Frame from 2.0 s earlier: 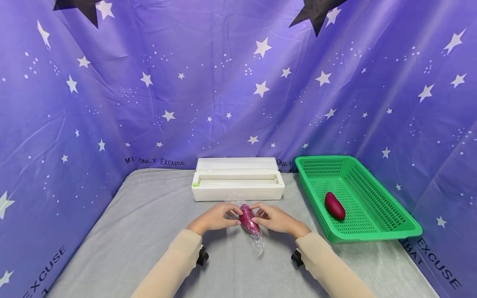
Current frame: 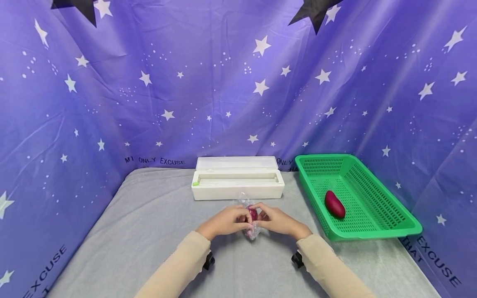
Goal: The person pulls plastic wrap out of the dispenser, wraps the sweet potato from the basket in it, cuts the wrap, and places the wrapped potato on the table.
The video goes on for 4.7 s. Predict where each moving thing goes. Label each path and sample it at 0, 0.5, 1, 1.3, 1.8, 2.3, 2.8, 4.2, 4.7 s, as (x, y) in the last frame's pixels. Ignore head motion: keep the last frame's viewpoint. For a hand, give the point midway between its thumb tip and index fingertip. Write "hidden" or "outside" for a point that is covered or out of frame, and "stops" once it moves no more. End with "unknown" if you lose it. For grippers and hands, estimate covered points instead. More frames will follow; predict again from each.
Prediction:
left hand: (253, 228) (252, 225) (251, 224) (252, 228) (252, 223) (252, 222) (252, 221) (248, 205) (250, 210)
right hand: (255, 217) (256, 224) (254, 220) (254, 218) (253, 215) (254, 215) (252, 214) (254, 207) (252, 208)

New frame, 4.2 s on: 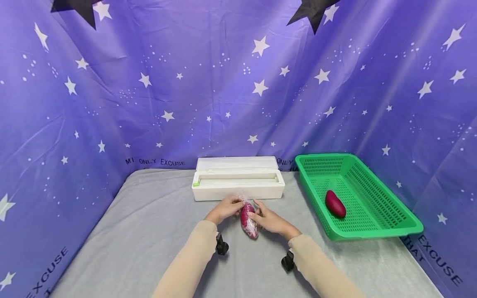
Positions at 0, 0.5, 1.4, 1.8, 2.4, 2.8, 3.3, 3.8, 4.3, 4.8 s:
left hand: (249, 206) (251, 210) (252, 212) (250, 216) (251, 219) (251, 223) (250, 221) (248, 224) (251, 227) (249, 221)
right hand: (255, 207) (253, 209) (254, 211) (254, 214) (254, 223) (255, 226) (252, 219) (252, 226) (253, 225) (259, 215)

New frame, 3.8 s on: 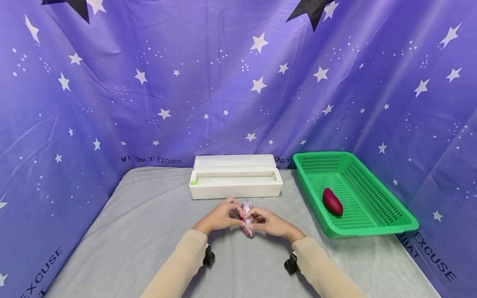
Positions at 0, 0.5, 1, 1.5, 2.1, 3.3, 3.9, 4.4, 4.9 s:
purple sweet potato in plastic wrap: (247, 219) (247, 219) (248, 217) (250, 216) (248, 215) (248, 216) (235, 206) (219, 204) (206, 203)
left hand: (246, 223) (250, 225) (247, 219) (247, 214) (247, 217) (249, 215) (231, 201) (215, 200) (200, 199)
right hand: (250, 224) (251, 223) (257, 213) (262, 215) (260, 217) (255, 219) (240, 209) (231, 205) (222, 204)

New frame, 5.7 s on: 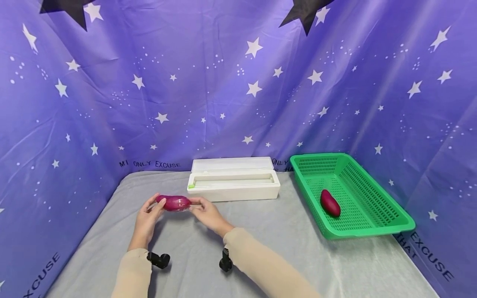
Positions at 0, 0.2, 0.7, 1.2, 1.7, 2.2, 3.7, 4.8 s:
purple sweet potato in plastic wrap: (174, 203) (167, 203) (164, 204) (164, 207) (163, 209) (165, 210) (160, 209) (160, 209)
left hand: (164, 198) (158, 198) (152, 202) (153, 206) (151, 205) (151, 207) (149, 205) (178, 187)
right hand: (191, 205) (186, 206) (180, 211) (181, 213) (180, 213) (180, 213) (189, 207) (228, 188)

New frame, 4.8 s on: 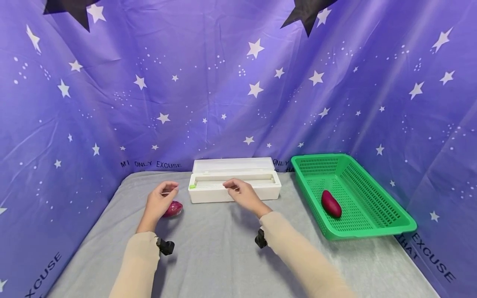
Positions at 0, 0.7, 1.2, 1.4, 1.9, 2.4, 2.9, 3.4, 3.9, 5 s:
clear plastic wrap sheet: hidden hidden hidden hidden (237, 184) (237, 182) (237, 177) (237, 175) (237, 173) (237, 169)
left hand: (180, 187) (202, 185) (205, 188) (205, 188) (205, 185) (205, 184) (204, 176) (203, 171) (202, 169) (199, 157)
right hand: (229, 188) (268, 180) (272, 181) (272, 182) (273, 182) (275, 179) (276, 173) (278, 168) (279, 165) (283, 154)

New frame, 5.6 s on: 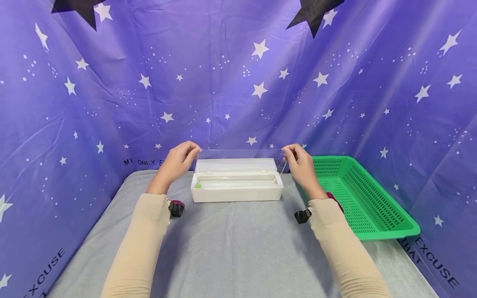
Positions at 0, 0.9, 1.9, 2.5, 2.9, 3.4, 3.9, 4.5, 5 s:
clear plastic wrap sheet: (240, 165) (241, 159) (241, 159) (242, 168) (242, 174) (241, 183) (241, 193) (240, 205) (241, 213)
left hand: (202, 151) (199, 141) (197, 140) (197, 155) (198, 162) (202, 176) (203, 191) (204, 208) (205, 224)
right hand: (288, 149) (292, 142) (295, 140) (298, 155) (297, 164) (290, 175) (285, 189) (284, 207) (283, 223)

